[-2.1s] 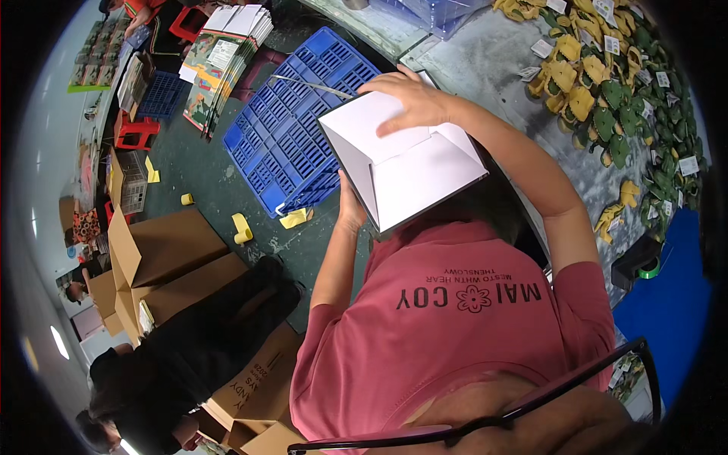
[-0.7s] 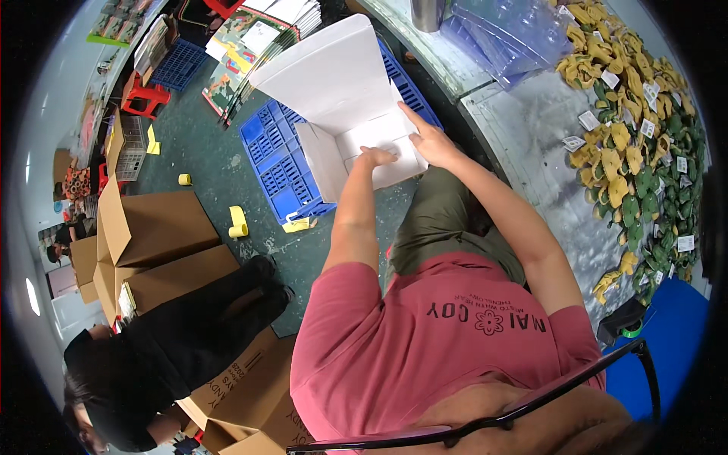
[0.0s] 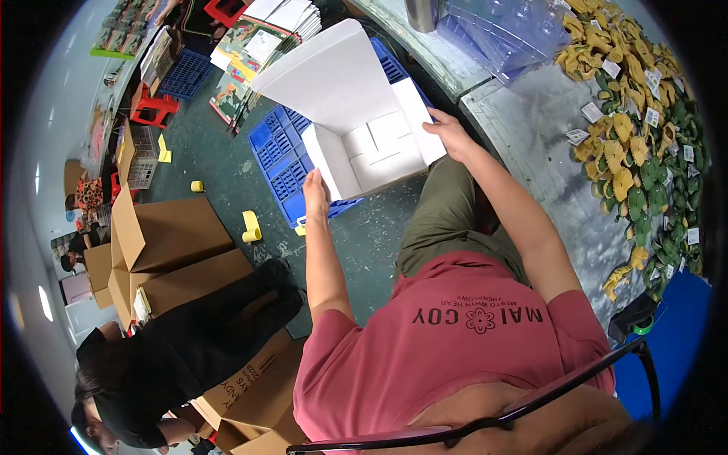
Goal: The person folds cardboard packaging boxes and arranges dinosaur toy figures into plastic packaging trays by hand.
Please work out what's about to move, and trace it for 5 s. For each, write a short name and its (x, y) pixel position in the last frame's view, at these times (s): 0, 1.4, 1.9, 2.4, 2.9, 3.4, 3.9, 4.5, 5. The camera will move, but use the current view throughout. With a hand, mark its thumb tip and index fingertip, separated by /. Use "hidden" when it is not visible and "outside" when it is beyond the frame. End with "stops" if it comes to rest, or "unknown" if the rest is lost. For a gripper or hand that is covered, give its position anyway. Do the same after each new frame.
dinosaur-print cardboard display box: (366, 134) (400, 170) (401, 185) (397, 189) (394, 197) (391, 199) stops
left hand: (313, 169)/(323, 167) (402, 167)/(372, 150) (378, 163)/(347, 155) (369, 173)/(342, 167) (367, 180)/(339, 175) (368, 182)/(339, 176) (361, 181)/(338, 180) stops
right hand: (419, 124)/(416, 110) (404, 145)/(394, 141) (398, 144)/(390, 146) (389, 153)/(381, 152) (381, 162)/(375, 158) (379, 166)/(373, 164) stops

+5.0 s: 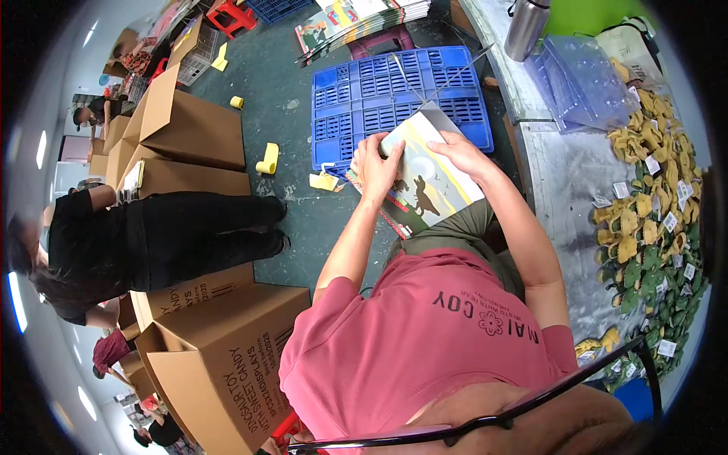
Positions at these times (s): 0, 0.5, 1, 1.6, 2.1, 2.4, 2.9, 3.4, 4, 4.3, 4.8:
dinosaur-print cardboard display box: (421, 174) (422, 174) (420, 172) (392, 134) (405, 121) (426, 142) (415, 147) (412, 129) (413, 134) (420, 142) (421, 135)
left hand: (402, 146)/(386, 137) (408, 146)/(388, 136) (406, 147)/(384, 137) (334, 155)/(352, 144) (359, 154)/(388, 143) (382, 172)/(395, 164) (361, 165)/(372, 149) (374, 152)/(338, 136) (402, 150)/(359, 139) (406, 154)/(363, 140) (406, 156)/(365, 135)
right hand: (427, 142)/(420, 140) (428, 141)/(422, 138) (431, 159)/(426, 147) (426, 133)/(417, 113) (424, 180)/(428, 158) (429, 141)/(439, 140) (429, 79)/(432, 77) (480, 51)/(469, 55) (416, 135)/(436, 81) (428, 143)/(427, 98) (432, 140)/(421, 93)

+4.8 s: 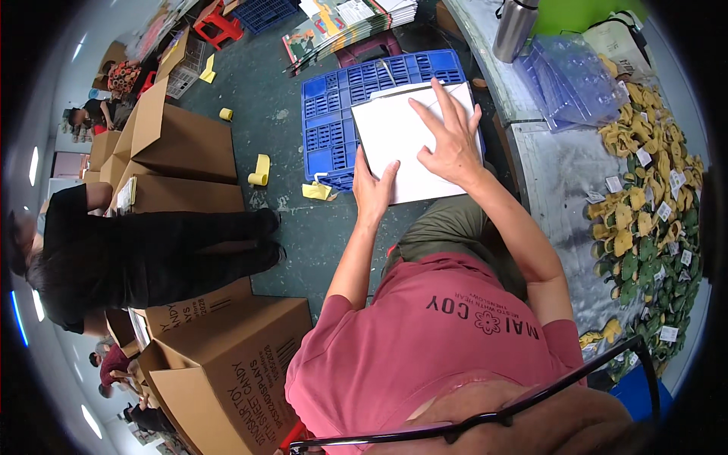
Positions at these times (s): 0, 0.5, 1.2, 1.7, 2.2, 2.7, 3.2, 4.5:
dinosaur-print cardboard display box: (414, 143) (410, 142) (393, 146) (394, 144) (393, 141) (384, 142) (393, 138) (402, 159)
left hand: (400, 165)/(358, 145) (418, 175)/(368, 131) (388, 162)/(351, 152) (392, 158)/(336, 148) (349, 185)/(331, 153) (347, 198)/(330, 185) (379, 156)/(336, 140) (370, 187)/(376, 170)
right hand: (426, 147)/(413, 102) (422, 152)/(410, 112) (419, 155)/(441, 133) (440, 141)/(442, 124) (437, 131)/(437, 115) (417, 167)/(401, 131) (416, 159)/(415, 119) (396, 183)/(398, 169)

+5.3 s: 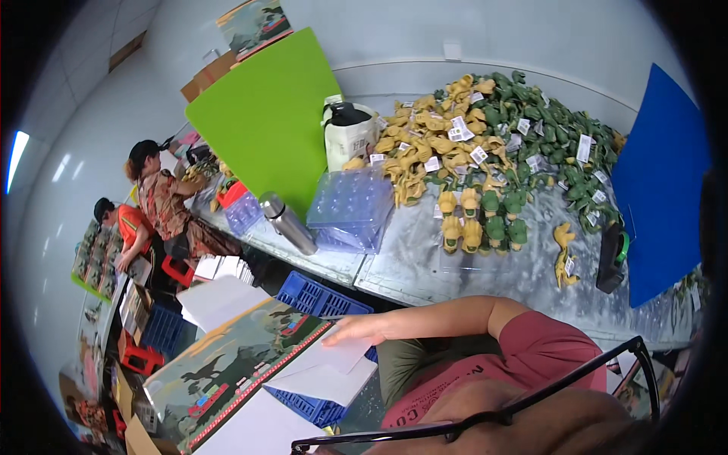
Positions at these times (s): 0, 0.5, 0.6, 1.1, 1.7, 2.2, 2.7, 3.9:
dinosaur-print cardboard display box: (245, 375) (254, 237) (271, 213) (499, 57) (426, 76) (369, 88) stops
left hand: (276, 385)/(273, 369) (278, 329)/(272, 308) (279, 317)/(274, 294) (287, 340)/(279, 298) (342, 169)/(324, 140) (329, 206)/(331, 201) (374, 269)/(376, 266) (450, 276)/(455, 260)
right hand: (323, 343)/(315, 339) (388, 224)/(364, 201) (416, 200)/(395, 166) (549, 54)/(547, 50) (447, 61)/(450, 61) (411, 68)/(418, 57) (495, 136)/(488, 130) (569, 341)/(570, 337)

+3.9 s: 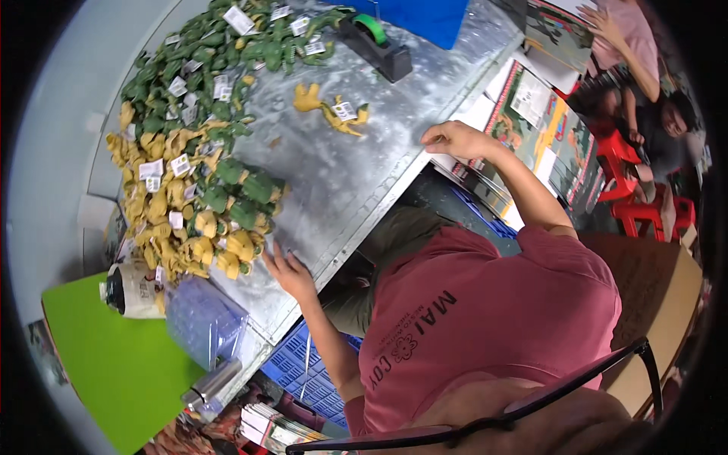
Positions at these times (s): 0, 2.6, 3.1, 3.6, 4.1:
dinosaur-print cardboard display box: (532, 127) outside outside (304, 423) (293, 441)
left hand: (290, 254)/(274, 243) outside (341, 413)/(319, 428) (346, 391)/(323, 405) (358, 421)/(345, 431)

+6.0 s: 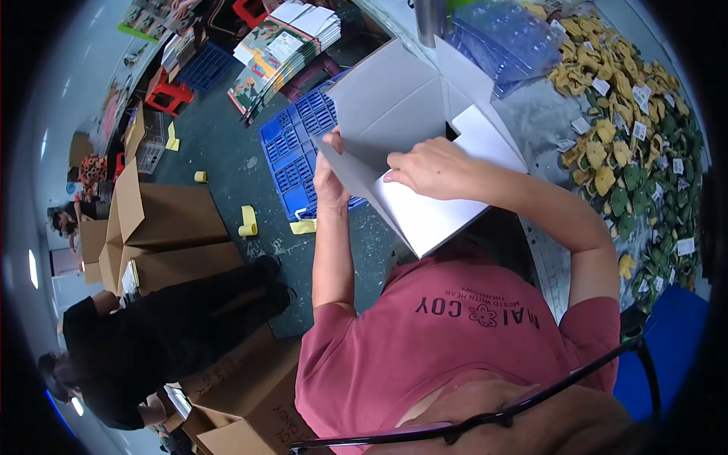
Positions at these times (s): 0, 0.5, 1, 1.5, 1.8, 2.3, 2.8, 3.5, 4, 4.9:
dinosaur-print cardboard display box: (419, 148) (424, 140) (416, 142) (429, 160) (434, 164) (434, 167) (438, 165) (378, 130) (376, 113) (377, 132)
left hand: (327, 151)/(337, 145) (383, 137)/(351, 118) (381, 134)/(360, 98) (388, 146)/(394, 132) (400, 156)/(398, 126) (390, 145)/(366, 119) (371, 158)/(374, 146) (317, 153)/(314, 135) (411, 144)/(408, 135) (325, 130)/(313, 121)
right hand: (387, 178)/(406, 173) (429, 129)/(429, 125) (438, 112)/(440, 81) (449, 129)/(440, 109) (435, 150)/(437, 99) (428, 152)/(436, 97) (415, 152)/(413, 105) (450, 76)/(457, 58) (412, 133)/(418, 113) (436, 149)/(438, 127)

